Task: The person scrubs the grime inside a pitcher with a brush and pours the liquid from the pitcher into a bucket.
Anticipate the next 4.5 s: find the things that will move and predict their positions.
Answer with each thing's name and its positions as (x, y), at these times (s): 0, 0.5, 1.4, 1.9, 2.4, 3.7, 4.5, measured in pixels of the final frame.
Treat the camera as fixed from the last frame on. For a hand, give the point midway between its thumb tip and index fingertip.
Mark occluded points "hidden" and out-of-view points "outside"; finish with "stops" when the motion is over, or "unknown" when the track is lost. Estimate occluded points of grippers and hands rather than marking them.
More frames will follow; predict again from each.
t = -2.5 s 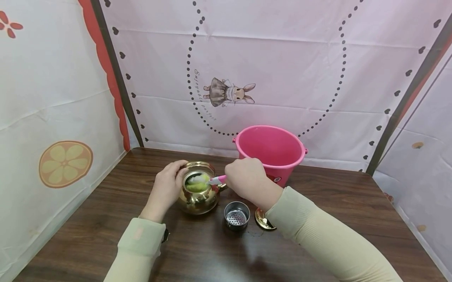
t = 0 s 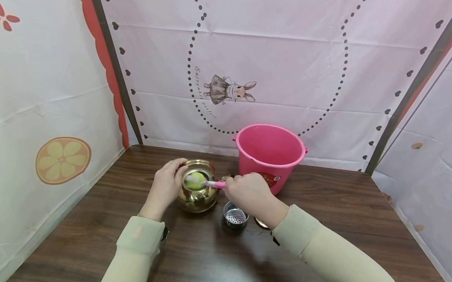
right hand: (221, 185) (229, 185) (228, 183) (228, 182) (230, 182) (231, 178) (230, 176)

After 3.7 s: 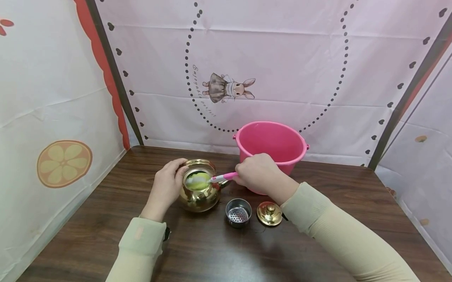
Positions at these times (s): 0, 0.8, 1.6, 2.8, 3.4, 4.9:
yellow sponge brush with pink handle: (214, 179) (213, 178) (211, 177) (204, 179) (205, 181) (210, 176)
right hand: (232, 177) (230, 175) (225, 173) (214, 179) (217, 178) (225, 171)

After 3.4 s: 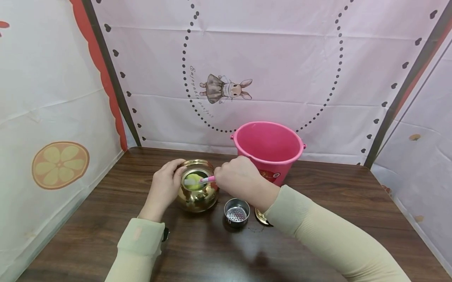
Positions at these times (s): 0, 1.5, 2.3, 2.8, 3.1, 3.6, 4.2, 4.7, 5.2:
yellow sponge brush with pink handle: (203, 181) (208, 176) (207, 177) (212, 181) (215, 184) (219, 190) (223, 195) (226, 200) (232, 204)
right hand: (215, 178) (223, 171) (224, 173) (231, 182) (238, 190) (241, 202) (246, 209) (250, 220) (260, 227)

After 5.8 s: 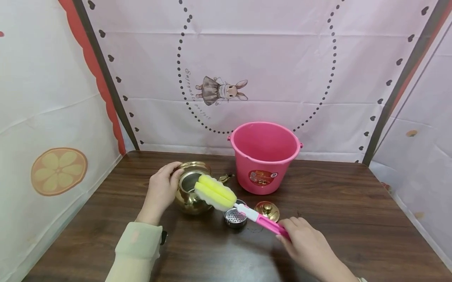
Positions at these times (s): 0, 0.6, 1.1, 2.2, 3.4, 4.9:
yellow sponge brush with pink handle: (241, 208) (252, 201) (267, 193) (288, 186) (317, 182) (316, 201)
right hand: (268, 231) (274, 230) (279, 228) (287, 224) (303, 218) (309, 236)

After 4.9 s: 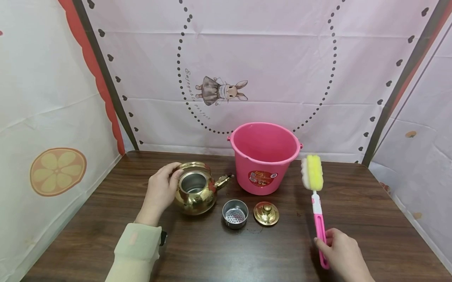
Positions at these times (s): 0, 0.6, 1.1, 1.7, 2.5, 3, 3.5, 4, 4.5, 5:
yellow sponge brush with pink handle: (316, 201) (313, 209) (312, 214) stops
right hand: (309, 236) (308, 248) (310, 252) (310, 255) (303, 229) (296, 229) (289, 229) (281, 227) (274, 226) (267, 223)

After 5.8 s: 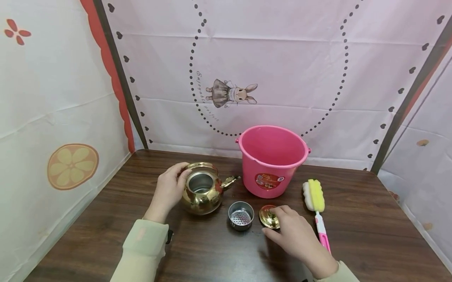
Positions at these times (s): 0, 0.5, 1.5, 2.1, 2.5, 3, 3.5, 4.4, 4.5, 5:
right hand: (256, 219) (246, 211) (224, 196) (214, 184) (205, 178) (200, 172) stops

